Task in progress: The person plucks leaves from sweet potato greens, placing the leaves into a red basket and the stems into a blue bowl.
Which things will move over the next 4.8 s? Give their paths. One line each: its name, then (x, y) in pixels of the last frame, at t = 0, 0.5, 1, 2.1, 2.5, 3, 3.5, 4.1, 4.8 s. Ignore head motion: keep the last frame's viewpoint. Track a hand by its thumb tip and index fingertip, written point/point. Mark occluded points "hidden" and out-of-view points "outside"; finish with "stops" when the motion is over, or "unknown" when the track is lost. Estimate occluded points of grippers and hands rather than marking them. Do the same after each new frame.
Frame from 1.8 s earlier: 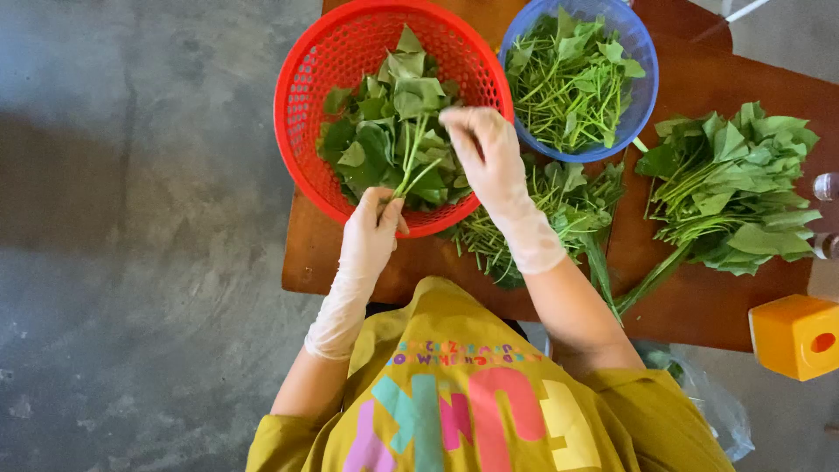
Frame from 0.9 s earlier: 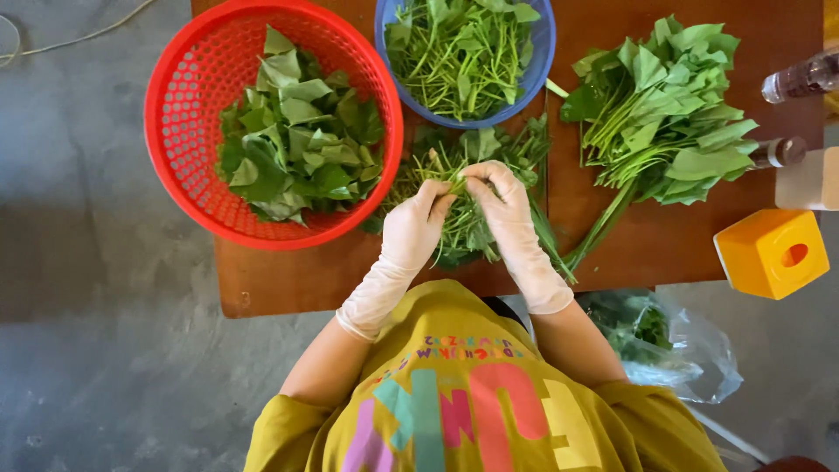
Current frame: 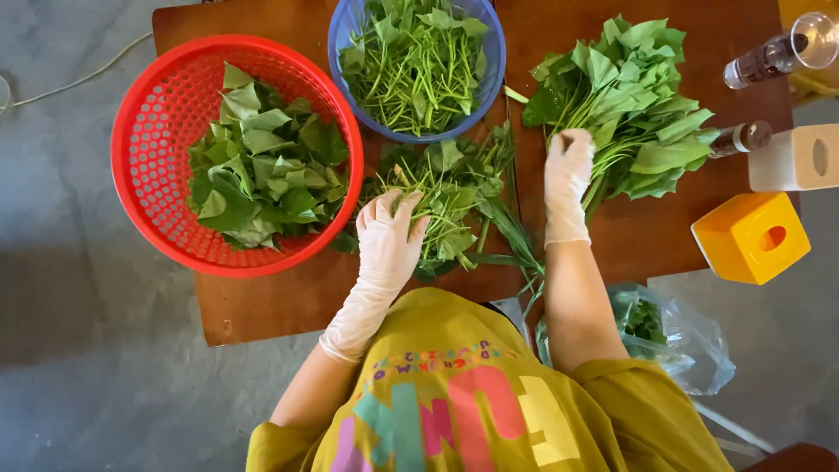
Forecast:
sweet potato sprig: hidden (595, 116) (461, 153) (447, 163) (442, 170) (446, 171) (455, 172) (353, 155) (333, 179)
left hand: (425, 221)/(417, 195) (427, 222)/(421, 198) (445, 217)/(438, 200) (428, 220)/(435, 221) (420, 230)/(433, 237) (416, 233)/(427, 242) (427, 240)/(435, 240) (343, 242)/(351, 244) (320, 227)/(333, 228)
right hand: (557, 138)/(568, 133) (568, 142)/(571, 144) (454, 210)/(454, 210) (476, 191)/(463, 189) (441, 198)/(429, 178) (472, 167)/(462, 159) (461, 189)/(468, 163) (428, 149)/(423, 142) (359, 182)/(341, 170)

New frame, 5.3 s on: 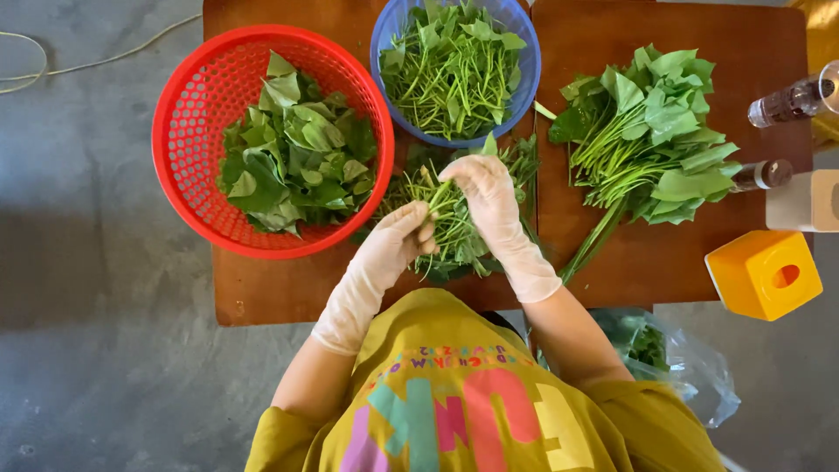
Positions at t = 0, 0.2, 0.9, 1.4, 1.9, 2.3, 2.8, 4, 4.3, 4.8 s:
sweet potato sprig: hidden hidden hidden hidden (622, 118) (582, 114) (491, 123) (470, 126) (470, 127) (480, 151)
left hand: (421, 207)/(431, 216) (438, 203)/(443, 209) (440, 222)/(435, 214) (431, 218)/(428, 207) (429, 215)/(428, 199) (434, 210)/(435, 188) (473, 189)/(462, 166) (447, 199)/(450, 186) (446, 202)/(452, 192) (451, 211)/(456, 199)
right hand: (450, 183)/(441, 177) (465, 174)/(457, 174) (516, 113)/(506, 96) (580, 149)/(594, 150) (578, 162)/(586, 160) (549, 169)/(555, 161) (469, 206)/(475, 197) (509, 155)/(509, 150) (483, 162)/(483, 138) (497, 160)/(496, 153)

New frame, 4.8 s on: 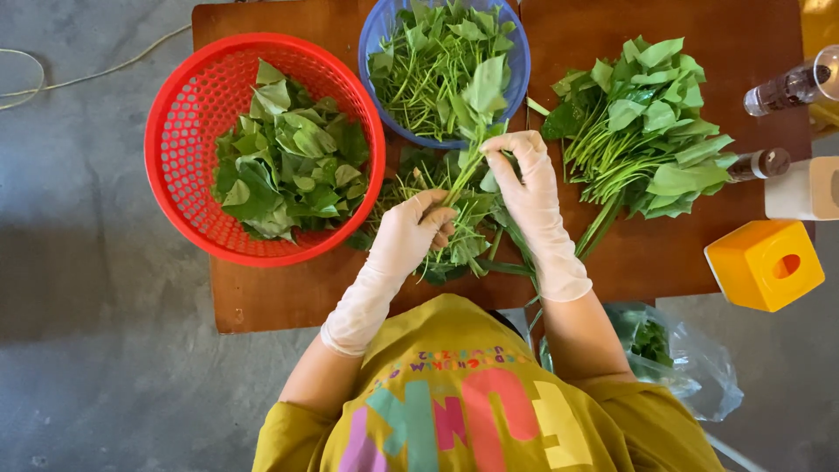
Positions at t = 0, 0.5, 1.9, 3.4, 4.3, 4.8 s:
sweet potato sprig: (472, 151) (460, 148) (470, 160) (354, 180) (441, 202) hidden
left hand: (445, 211)/(451, 199) (430, 195)/(438, 190) (430, 202)/(439, 203) (347, 218)/(343, 214) (442, 212)/(440, 212) (451, 219)/(441, 207)
right hand: (489, 159)/(487, 152) (538, 150)/(532, 146) (498, 155)/(506, 130) (376, 192)/(364, 179) (449, 205)/(448, 205) (499, 124)/(499, 101)

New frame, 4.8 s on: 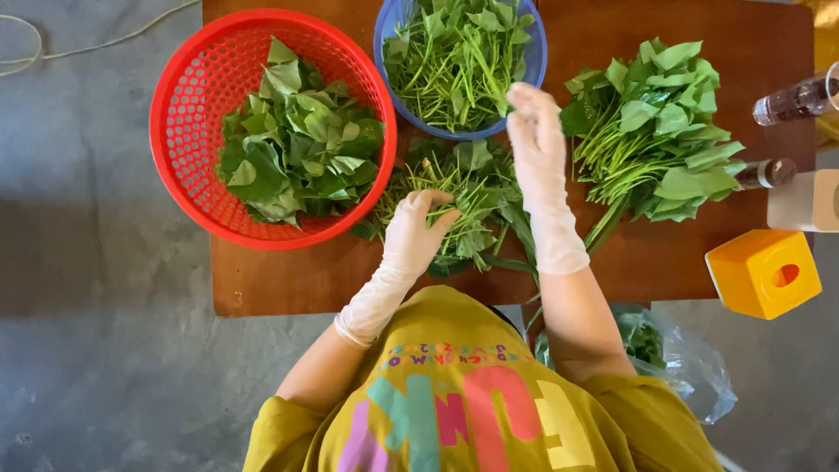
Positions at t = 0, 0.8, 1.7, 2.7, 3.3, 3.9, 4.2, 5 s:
sweet potato sprig: hidden (618, 137) (484, 128) (469, 134) (470, 141) (466, 133) (470, 153) (473, 155)
left hand: (456, 213)/(446, 199) (445, 212)/(442, 202) (455, 194)/(454, 173) (434, 189)/(439, 182) (439, 190)/(437, 176) (419, 188)/(428, 186) (423, 196)/(432, 196) (419, 199)/(429, 202)
right hand: (512, 117)/(514, 93) (577, 165)/(597, 166) (456, 214)/(456, 208) (502, 144)/(500, 143) (479, 169)/(471, 154) (511, 153)/(510, 138) (492, 150)/(503, 120) (553, 127)/(548, 123)

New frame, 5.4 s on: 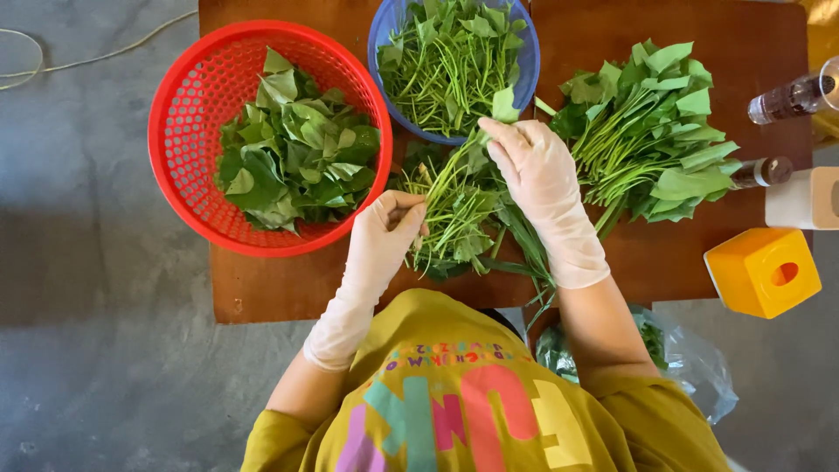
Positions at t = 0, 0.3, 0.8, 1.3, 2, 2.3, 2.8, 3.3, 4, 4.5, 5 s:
sweet potato sprig: (459, 157) (440, 166) (338, 174) (234, 202) (342, 207) (392, 195) (430, 169) hidden hidden hidden hidden
left hand: (421, 211)/(426, 206) (404, 215)/(408, 207) (313, 236)/(318, 232) (230, 248)/(233, 244) (340, 214)/(342, 211) (392, 202)/(391, 196) (412, 204)/(410, 199) (420, 215)/(416, 206) (423, 212)/(421, 203) (415, 212)/(413, 204) (416, 211)/(412, 204)
right hand: (489, 148)/(484, 126) (467, 155)/(468, 146) (378, 135)/(374, 134) (240, 110)/(221, 87) (363, 202)/(349, 192) (408, 193)/(402, 187) (451, 153)/(444, 146) (494, 146)/(487, 132) (475, 110)/(470, 106) (415, 52)/(413, 39) (425, 75)/(421, 35)

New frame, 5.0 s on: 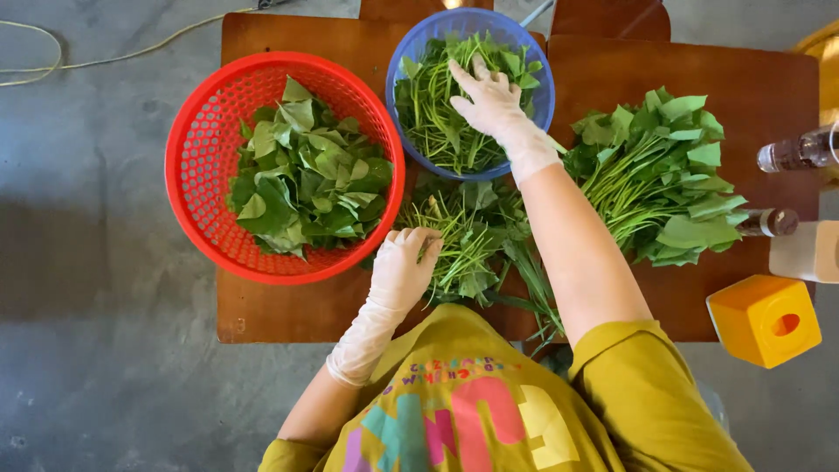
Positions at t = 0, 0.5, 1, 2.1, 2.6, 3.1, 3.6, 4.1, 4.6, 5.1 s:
sweet potato sprig: hidden hidden hidden (515, 196) (503, 191) (489, 188) (497, 193) (450, 158) (448, 161) (433, 151)
left hand: (438, 244)/(434, 236) (446, 242)/(446, 230) (451, 256)/(455, 243) (451, 241)/(456, 210) (446, 239)/(452, 207) (430, 229)/(438, 202) (455, 238)/(453, 224) (433, 225)/(434, 226) (434, 224)/(437, 232) (430, 222)/(430, 224)
right hand: (452, 102)/(451, 60) (543, 193)/(547, 186) (612, 207)/(620, 212) (476, 240)/(481, 229) (505, 215)/(508, 206) (491, 221)/(492, 208) (495, 215)/(490, 211) (567, 211)/(563, 205) (469, 215)/(470, 205) (484, 204)/(482, 199)

